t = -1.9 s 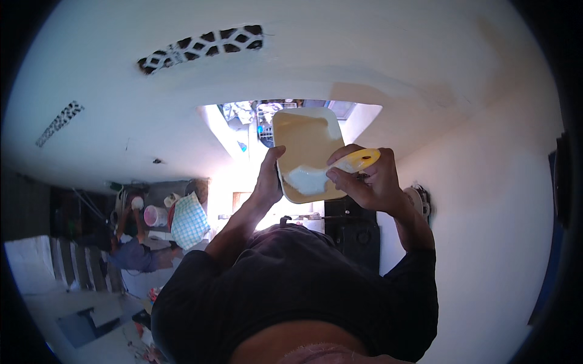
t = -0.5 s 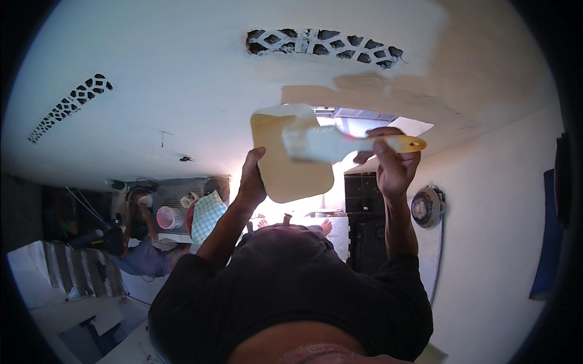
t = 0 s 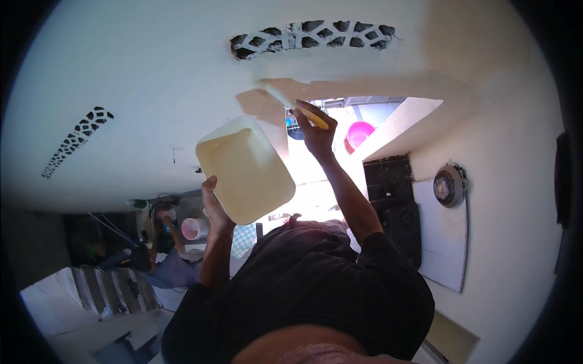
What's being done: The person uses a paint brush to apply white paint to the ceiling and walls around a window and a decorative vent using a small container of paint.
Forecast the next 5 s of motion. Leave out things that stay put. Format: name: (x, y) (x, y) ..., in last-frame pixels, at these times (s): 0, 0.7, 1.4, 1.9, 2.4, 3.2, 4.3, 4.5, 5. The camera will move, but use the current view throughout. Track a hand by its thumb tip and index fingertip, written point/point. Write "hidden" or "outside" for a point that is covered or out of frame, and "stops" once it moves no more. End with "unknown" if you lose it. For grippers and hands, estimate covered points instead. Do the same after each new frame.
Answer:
square plastic paint container: (246, 170) (227, 176) (226, 173) (226, 165) (228, 161) (247, 167) (266, 171) (266, 174) (312, 163)
yellow-handled paint brush: (293, 105) (292, 126) (301, 124) (382, 115) (293, 122) (335, 110) (409, 103) (327, 107) (454, 97)
left hand: (212, 178)/(230, 166) (193, 185)/(210, 169) (200, 177)/(213, 166) (198, 166)/(212, 154) (200, 163)/(216, 147) (221, 174)/(224, 161) (235, 176)/(250, 163) (236, 180)/(251, 165) (279, 168)/(298, 160)
right hand: (297, 114)/(299, 102) (291, 130)/(296, 121) (295, 128)/(303, 119) (378, 121)/(383, 118) (290, 131)/(296, 121) (334, 118)/(337, 112) (404, 105)/(411, 101) (326, 117)/(332, 106) (463, 102)/(458, 98)

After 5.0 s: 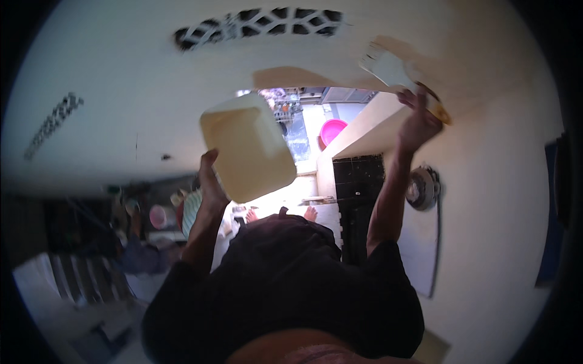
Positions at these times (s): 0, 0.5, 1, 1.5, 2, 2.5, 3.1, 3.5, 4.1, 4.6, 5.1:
square plastic paint container: (248, 148) (308, 150) (315, 148) (313, 146) (315, 149) (320, 159) (324, 164) (323, 155) (319, 149) (314, 148) (316, 144)
yellow-handled paint brush: (408, 83) (315, 113) (330, 103) (348, 140) (374, 138) (356, 110) (340, 111) (381, 108) (380, 146) (386, 132) (373, 150)
left hand: (214, 151)/(234, 144) (275, 145)/(296, 139) (285, 145)/(304, 142) (284, 143)/(300, 138) (283, 144)/(302, 140) (293, 146)/(313, 150) (300, 149)/(318, 149) (294, 144)/(315, 145) (292, 144)/(308, 135) stops
right hand: (418, 88)/(414, 85) (312, 111)/(317, 111) (332, 111)/(333, 102) (347, 137)/(348, 132) (377, 130)/(375, 127) (357, 115)/(362, 106) (343, 122)/(338, 108) (376, 113)/(381, 110) (381, 141)/(378, 142) (379, 131)/(387, 131) (370, 149)/(372, 152)

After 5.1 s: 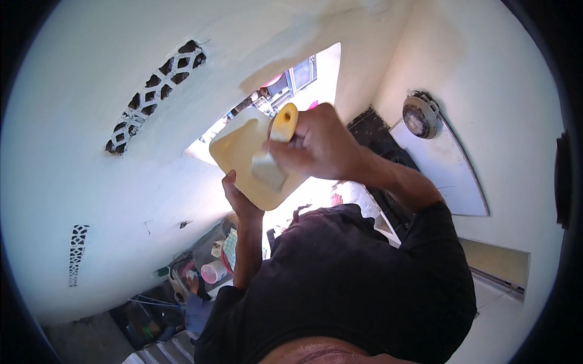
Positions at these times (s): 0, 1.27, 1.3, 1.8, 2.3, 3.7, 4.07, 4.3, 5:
square plastic paint container: (259, 158) (230, 182) (228, 183) (213, 190) (207, 196) (216, 189) (224, 178) (226, 176) (244, 167)
yellow-handled paint brush: (277, 144) (276, 90) (272, 91) (302, 67) (308, 71) (249, 110) (360, 47) (287, 84) (345, 38)
left hand: (231, 172)/(245, 152) (203, 198)/(217, 178) (201, 200)/(214, 179) (187, 210)/(198, 190) (182, 216)/(193, 195) (189, 208)/(197, 190) (196, 197)/(205, 179) (205, 195)/(209, 182) (229, 175)/(237, 168)
right hand: (270, 146)/(279, 146) (283, 94)/(281, 85) (278, 97)/(276, 89) (299, 77)/(303, 68) (306, 76)/(309, 70) (256, 118)/(255, 107) (354, 49)/(358, 47) (281, 91)/(285, 78) (349, 34)/(349, 34)

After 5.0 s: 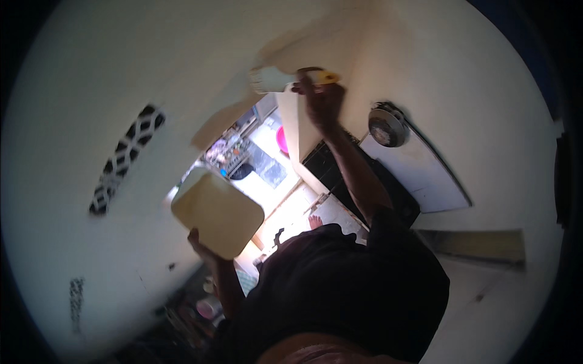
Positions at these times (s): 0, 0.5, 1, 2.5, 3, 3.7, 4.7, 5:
square plastic paint container: (218, 213) (245, 197) (244, 196) (243, 194) (238, 200) (251, 187) (277, 169) (286, 160)
yellow-handled paint brush: (295, 79) (226, 172) (223, 170) (229, 191) (244, 194) (249, 170) (267, 128) (289, 113)
left hand: (204, 222)/(211, 214) (221, 209)/(234, 195) (222, 209)/(235, 194) (218, 207)/(231, 195) (214, 209)/(229, 198) (226, 198)/(241, 188) (248, 178)/(261, 165) (262, 172)/(272, 164)
right hand: (298, 75)/(299, 73) (220, 171)/(223, 166) (218, 170)/(223, 165) (225, 186)/(228, 182) (242, 182)/(242, 181) (245, 172)/(254, 164) (276, 136)/(271, 125) (291, 115)/(288, 105)

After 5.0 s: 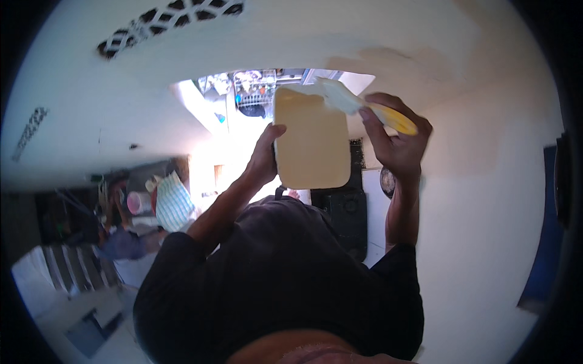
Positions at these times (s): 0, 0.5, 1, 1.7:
square plastic paint container: (312, 137) (306, 123) (299, 137) (271, 126)
yellow-handled paint brush: (363, 106) (350, 133) (335, 99) (376, 91)
left hand: (282, 130)/(295, 130) (274, 116)/(291, 116) (267, 122)/(288, 119) (235, 121)/(256, 115)
right hand: (364, 109)/(369, 100) (357, 130)/(357, 128) (337, 104)/(339, 93) (380, 98)/(381, 92)

